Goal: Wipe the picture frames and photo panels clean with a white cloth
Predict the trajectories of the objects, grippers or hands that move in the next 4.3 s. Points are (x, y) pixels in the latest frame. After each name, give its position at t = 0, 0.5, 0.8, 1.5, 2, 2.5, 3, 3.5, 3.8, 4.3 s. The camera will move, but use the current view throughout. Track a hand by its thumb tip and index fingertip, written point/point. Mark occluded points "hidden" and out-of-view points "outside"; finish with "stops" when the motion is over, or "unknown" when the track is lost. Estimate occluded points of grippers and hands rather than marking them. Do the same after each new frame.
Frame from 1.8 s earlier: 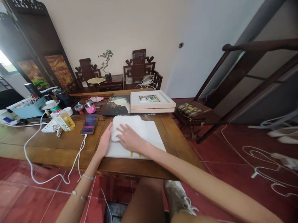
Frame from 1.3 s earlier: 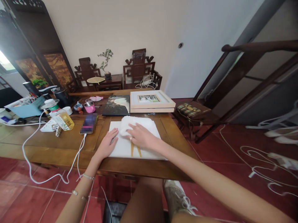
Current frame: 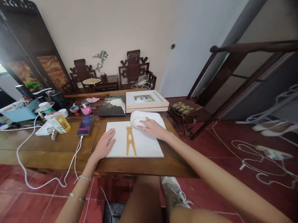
white cloth: (147, 121) (157, 149) (147, 124) (136, 125) (138, 153) (132, 131) (133, 125) (134, 149) (131, 124) (141, 122)
left hand: (116, 139)/(117, 131) (116, 140)/(117, 131) (116, 140)/(117, 131) (116, 140)/(117, 131) (114, 139)/(117, 132) (114, 138)/(117, 131) (114, 137)/(116, 130) (111, 135)/(113, 127) (115, 138)/(118, 133) (115, 139)/(118, 133)
right hand: (140, 127)/(138, 128) (154, 164)/(153, 167) (140, 132)/(138, 133) (130, 136)/(126, 136) (133, 172)/(127, 169) (127, 146)/(121, 142) (128, 136)/(123, 134) (130, 168)/(124, 166) (122, 132)/(120, 132) (134, 122)/(132, 124)

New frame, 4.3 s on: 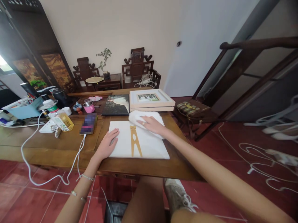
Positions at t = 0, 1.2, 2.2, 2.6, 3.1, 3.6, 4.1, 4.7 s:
white cloth: (146, 121) (165, 154) (161, 149) (143, 126) (143, 133) (141, 144) (136, 122) (136, 133)
right hand: (138, 121)/(135, 124) (167, 173)/(162, 177) (160, 161)/(152, 162) (134, 137)/(130, 135) (137, 145)/(132, 143) (135, 165)/(128, 160) (130, 133)/(126, 130) (131, 146)/(126, 143)

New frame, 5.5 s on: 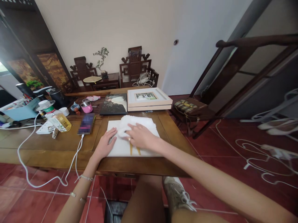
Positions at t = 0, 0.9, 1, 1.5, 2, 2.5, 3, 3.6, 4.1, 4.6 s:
white cloth: (136, 127) (160, 144) (161, 153) (150, 121) (157, 138) (154, 133) (151, 125) (165, 157) (147, 123) (139, 146)
right hand: (125, 137)/(126, 135) (155, 157)/(154, 160) (157, 168)/(158, 171) (141, 129)/(139, 128) (151, 148)/(147, 147) (146, 145)/(144, 146) (142, 136)/(141, 135) (170, 175)/(161, 178) (137, 129)/(133, 129) (141, 162)/(131, 161)

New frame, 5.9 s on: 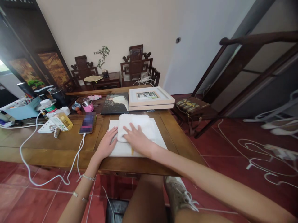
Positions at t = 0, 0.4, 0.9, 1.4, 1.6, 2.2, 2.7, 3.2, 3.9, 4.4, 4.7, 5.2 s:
white cloth: (136, 127) (137, 137) (126, 135) (136, 122) (125, 120) (167, 153) (153, 120) (165, 147) (152, 154) (143, 126) (143, 152) (139, 123)
left hand: (118, 138)/(120, 130) (118, 138)/(120, 130) (106, 129)/(110, 123) (120, 138)/(123, 133) (120, 138)/(123, 133) (120, 138)/(122, 134) stops
right hand: (132, 140)/(124, 139) (139, 149)/(127, 147) (124, 151)/(117, 150) (133, 131)/(126, 130) (125, 128)/(117, 128) (178, 170)/(162, 172) (156, 130)/(145, 128) (177, 165)/(163, 166) (160, 177)/(143, 175) (140, 140)/(130, 136) (152, 174)/(136, 172) (135, 135)/(128, 132)

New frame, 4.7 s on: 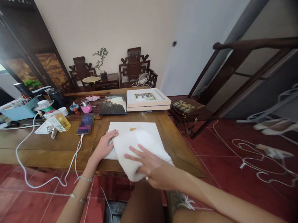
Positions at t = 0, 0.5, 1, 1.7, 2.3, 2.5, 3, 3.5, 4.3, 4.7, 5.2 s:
white cloth: (141, 152) (137, 124) (137, 141) (155, 149) (157, 137) (165, 152) (119, 120) (158, 125) (153, 125) (161, 146) (154, 134)
left hand: (116, 141)/(121, 137) (118, 139)/(120, 136) (115, 138)/(120, 134) (117, 138)/(118, 131) (117, 137)/(119, 131) stops
right hand: (150, 173)/(134, 172) (133, 135)/(126, 133) (135, 155)/(129, 155) (161, 172)/(151, 171) (160, 155)/(149, 153) (173, 170)/(159, 169) (117, 127)/(111, 127) (158, 135)/(149, 134) (154, 137)/(145, 136) (173, 161)/(159, 164) (150, 146)/(142, 144)

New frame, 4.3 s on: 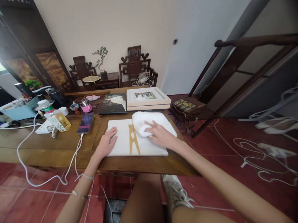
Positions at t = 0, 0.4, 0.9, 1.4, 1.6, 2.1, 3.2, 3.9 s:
white cloth: (153, 125) (160, 145) (153, 133) (146, 125) (143, 122) (141, 136) (134, 123) (137, 124)
right hand: (153, 136)/(145, 135) (172, 160)/(158, 163) (150, 145)/(141, 143) (143, 137)/(135, 134) (136, 134)/(130, 130) (140, 155)/(131, 151) (127, 135)/(122, 131) (129, 132)/(125, 130)

